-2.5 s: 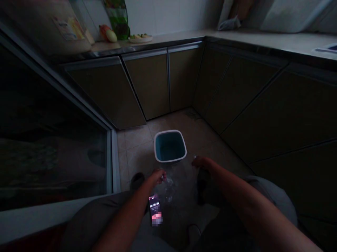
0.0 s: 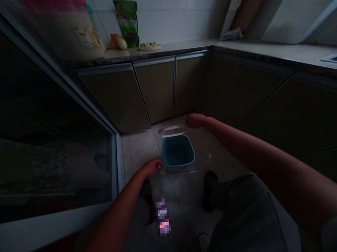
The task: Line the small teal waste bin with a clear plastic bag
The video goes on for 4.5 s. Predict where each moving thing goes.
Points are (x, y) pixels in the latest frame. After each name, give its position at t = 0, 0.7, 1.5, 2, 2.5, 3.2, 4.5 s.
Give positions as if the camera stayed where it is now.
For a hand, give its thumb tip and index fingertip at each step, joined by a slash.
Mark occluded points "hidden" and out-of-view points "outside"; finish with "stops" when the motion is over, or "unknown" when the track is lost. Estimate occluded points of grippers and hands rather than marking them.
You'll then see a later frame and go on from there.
clear plastic bag: (183, 188) (184, 185) (187, 190) (194, 141) (195, 142) (197, 144) (185, 142)
white hinged bin rim: (174, 130) (174, 123) stops
left hand: (159, 169)/(163, 167) (159, 169)/(162, 167) (157, 153)/(155, 159) (139, 76)/(148, 81) unknown
right hand: (188, 125)/(187, 126) (195, 124)/(198, 123) (215, 152)/(212, 157) (260, 67)/(248, 92) unknown

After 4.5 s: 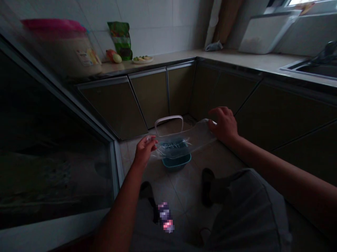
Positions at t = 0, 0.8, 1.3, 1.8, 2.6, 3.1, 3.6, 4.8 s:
clear plastic bag: (180, 143) (169, 130) (173, 135) (175, 143) (177, 149) (176, 149) (177, 154) (176, 152)
left hand: (156, 141)/(155, 138) (157, 134)/(156, 133) (163, 137)/(163, 139) (154, 140)/(154, 143) (165, 158)/(166, 154) (160, 160)/(161, 161) (159, 170)/(162, 172) (159, 148)/(158, 149)

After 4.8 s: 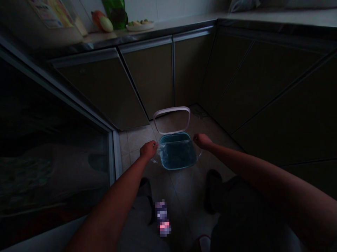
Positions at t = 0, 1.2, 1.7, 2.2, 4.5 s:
white hinged bin rim: (172, 120) (172, 120) (173, 122) (178, 150) (178, 150)
left hand: (157, 145)/(157, 146) (159, 140)/(161, 142) (157, 127)/(159, 129) (163, 151)/(161, 145) (163, 160)/(159, 147)
right hand: (194, 140)/(194, 140) (189, 136)/(192, 140) (189, 126)/(187, 122) (198, 146)/(192, 142) unknown

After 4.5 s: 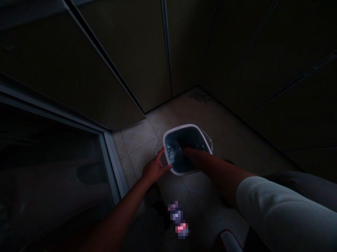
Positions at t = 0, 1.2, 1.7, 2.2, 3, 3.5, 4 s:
left hand: (171, 166)/(162, 149) (171, 166)/(163, 148) (171, 167)/(163, 148) (170, 167)/(164, 152) (186, 188)/(184, 191) (179, 165)/(177, 169) unknown

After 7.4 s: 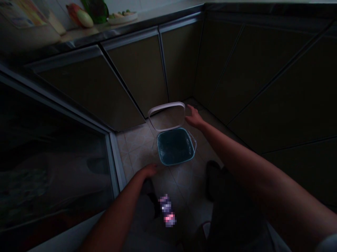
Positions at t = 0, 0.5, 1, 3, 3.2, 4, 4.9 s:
clear plastic bag: (175, 147) (175, 147) (174, 147) (186, 204) (184, 202) (180, 184) (180, 184)
right hand: (185, 118)/(188, 106) (193, 139)/(192, 139) unknown

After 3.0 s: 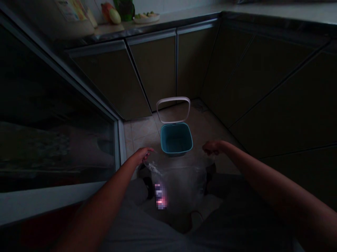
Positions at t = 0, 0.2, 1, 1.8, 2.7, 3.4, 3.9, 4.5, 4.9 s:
clear plastic bag: (178, 183) (177, 182) (175, 167) stops
white hinged bin rim: (173, 110) (173, 110) (173, 110) (172, 110) (175, 137) stops
left hand: (152, 149)/(153, 150) (153, 147)/(152, 148) (153, 136)/(153, 136) (152, 136)/(152, 136) (160, 139)/(157, 143) (167, 130)/(161, 138) (122, 96)/(139, 121) (131, 97)/(141, 114) (147, 112)/(148, 120)
right hand: (203, 150)/(205, 152) (202, 147)/(204, 149) (202, 138)/(205, 140) (187, 106)/(187, 102) unknown

